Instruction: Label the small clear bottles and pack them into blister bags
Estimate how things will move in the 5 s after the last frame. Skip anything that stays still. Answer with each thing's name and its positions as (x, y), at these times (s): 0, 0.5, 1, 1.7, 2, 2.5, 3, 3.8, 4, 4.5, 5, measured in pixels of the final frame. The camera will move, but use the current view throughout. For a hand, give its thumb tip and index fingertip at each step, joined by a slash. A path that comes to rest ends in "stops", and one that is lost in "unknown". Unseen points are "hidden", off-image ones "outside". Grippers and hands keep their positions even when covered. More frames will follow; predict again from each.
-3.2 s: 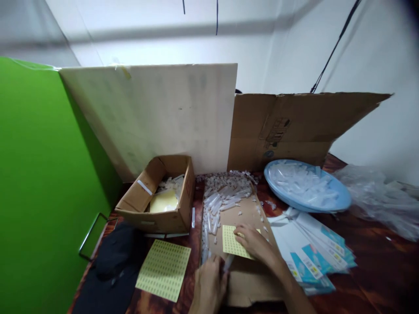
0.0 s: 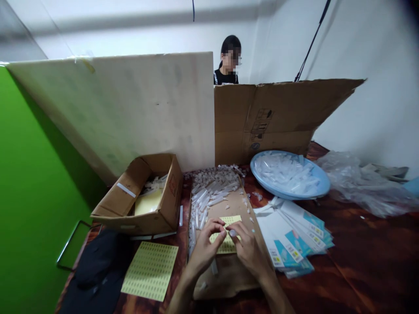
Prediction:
small clear bottle: (233, 234) (229, 235) (229, 237) hidden hidden hidden (231, 224) (228, 226) (226, 224) (216, 253) (232, 232)
white and teal blister bag: (275, 238) (275, 238) (275, 238) (275, 238) (277, 241) (211, 235) (212, 274) (207, 280) (201, 262) (184, 264) (208, 280)
left hand: (225, 231)/(226, 235) (225, 233)/(226, 237) (220, 235)/(220, 229) (215, 238)/(217, 237) (221, 239)/(223, 239) (207, 226)/(212, 232) (212, 244)/(216, 253) (208, 242)/(211, 248) (194, 236)/(200, 240) (188, 254)/(188, 243) (205, 248)/(211, 251)
right hand: (234, 234)/(225, 231) (229, 236)/(221, 236) (229, 236)/(227, 244) (281, 231)/(286, 227) (280, 239)/(281, 235) (230, 238)/(224, 223) (237, 215)/(239, 211) (228, 237)/(223, 241) (226, 236)/(218, 227) (222, 254)/(217, 253) (230, 239)/(224, 238)

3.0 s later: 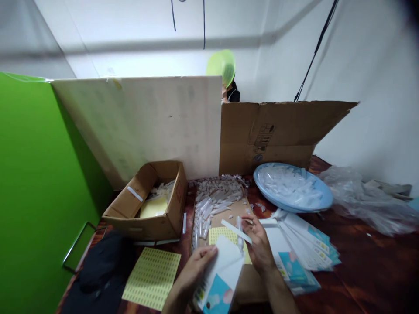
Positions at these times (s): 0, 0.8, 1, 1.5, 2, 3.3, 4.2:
small clear bottle: (236, 231) (233, 233) (231, 231) (220, 261) (238, 238) hidden hidden
white and teal blister bag: (219, 276) (214, 281) (207, 265) (191, 266) (216, 280) (239, 288) (232, 267)
left hand: (218, 249)/(221, 260) (213, 248)/(216, 255) (200, 241)/(205, 246) (194, 258)/(193, 248) (211, 253)/(216, 258) (227, 242)/(230, 244) (212, 253)/(215, 247)
right hand: (242, 222)/(243, 219) (233, 244)/(228, 247) (231, 243)/(222, 234) (226, 263)/(221, 262) (235, 246)/(229, 244) (228, 245)/(218, 245) (235, 228)/(234, 232)

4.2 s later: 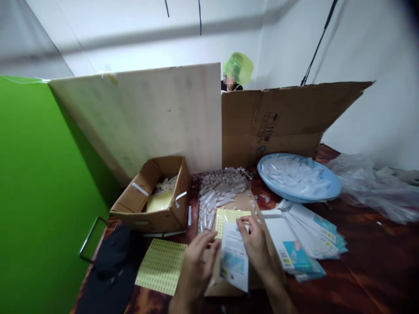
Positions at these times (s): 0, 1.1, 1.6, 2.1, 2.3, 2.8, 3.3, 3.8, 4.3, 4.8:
white and teal blister bag: (234, 256) (220, 215) (225, 225) (223, 215) (223, 216) (223, 217) (231, 219) (233, 222) (233, 224) (235, 227)
thin white backing strip: (180, 198) (198, 210) stops
left hand: (215, 243)/(219, 237) (214, 230)/(215, 234) (219, 238)/(219, 242) (215, 234)/(213, 243) (214, 235)/(212, 244) (215, 238)/(210, 247) (220, 239)/(216, 247) (223, 242)/(220, 250) (223, 243)/(219, 250) (223, 244)/(218, 231)
right hand: (238, 219)/(237, 223) (244, 230)/(243, 235) (242, 234)/(241, 235) (240, 236)/(239, 239) (240, 234)/(240, 240) (242, 233)/(243, 242) (248, 223)/(242, 231) (246, 232)/(239, 232) (245, 234)/(243, 236) (237, 238)/(234, 226)

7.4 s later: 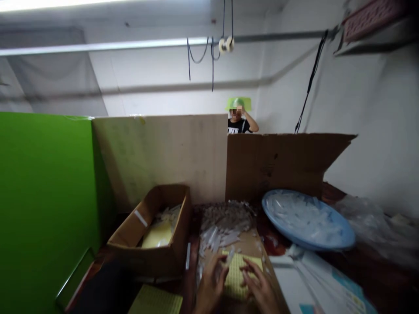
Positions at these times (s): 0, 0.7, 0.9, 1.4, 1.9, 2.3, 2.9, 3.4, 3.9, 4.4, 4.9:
yellow sticker sheet: (241, 275) (241, 275) (251, 278) (241, 273) (239, 265) (250, 266) (247, 289) (242, 289) (245, 295) (249, 302) (252, 286)
small clear bottle: (230, 256) (280, 288) (282, 276) (279, 276) (265, 269) (273, 267) (268, 286) (263, 290) (264, 297) (264, 297) hidden
left hand: (225, 271)/(228, 260) (243, 298)/(248, 286) (247, 281)/(246, 257) (238, 274)/(239, 253) (232, 269)/(234, 256) (238, 273)/(244, 249) (240, 276)/(246, 274) (237, 277)/(243, 282) (237, 283)/(241, 287) (237, 282)/(241, 288) (240, 279)/(242, 284)
right hand: (245, 274)/(243, 261) (278, 266)/(279, 259) (277, 271)/(286, 275) (267, 273)/(268, 272) (257, 271)/(256, 270) (259, 265)/(265, 272) (251, 274)/(247, 285) (246, 278)/(241, 288) (246, 283)/(242, 294) (246, 286)/(241, 294) unknown

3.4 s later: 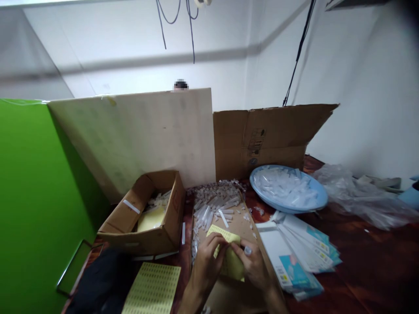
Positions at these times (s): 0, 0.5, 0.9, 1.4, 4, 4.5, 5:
yellow sticker sheet: (227, 253) (229, 257) (233, 262) (235, 250) (213, 246) stops
small clear bottle: (247, 250) (248, 255) (248, 255) hidden hidden (246, 227) (239, 225)
white and teal blister bag: (282, 260) (282, 260) (282, 260) (282, 260) (249, 229) (219, 266) (220, 272)
left hand: (225, 244)/(230, 247) (225, 248)/(229, 250) (225, 248)/(229, 251) (227, 245)/(229, 248) (199, 222)/(199, 215) (218, 258)/(218, 252) (212, 256)/(216, 271)

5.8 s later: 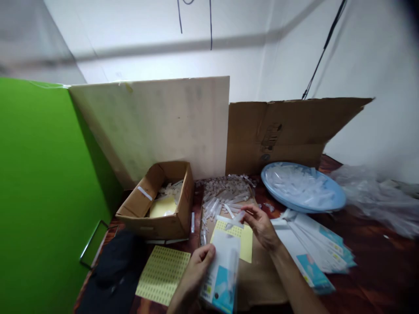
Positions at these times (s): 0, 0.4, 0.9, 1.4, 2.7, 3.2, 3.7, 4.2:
small clear bottle: (241, 215) (245, 229) (258, 259) (245, 244) hidden hidden hidden hidden
white and teal blister bag: (222, 270) (229, 271) (230, 288) (224, 283) (247, 290) (257, 287) (248, 278) (233, 253)
left hand: (217, 248)/(219, 257) (224, 248)/(224, 263) (230, 264)/(226, 281) (222, 259)/(224, 272) (240, 246)/(245, 246) (174, 196)/(172, 199) (221, 251)/(224, 238) (226, 245)/(232, 245)
right hand: (243, 214)/(241, 210) (240, 242)/(235, 244) (248, 271)/(243, 268) (241, 253)/(240, 256) (240, 246)/(231, 248) (252, 240)/(245, 243) (250, 232)/(242, 234) (244, 239)/(241, 236)

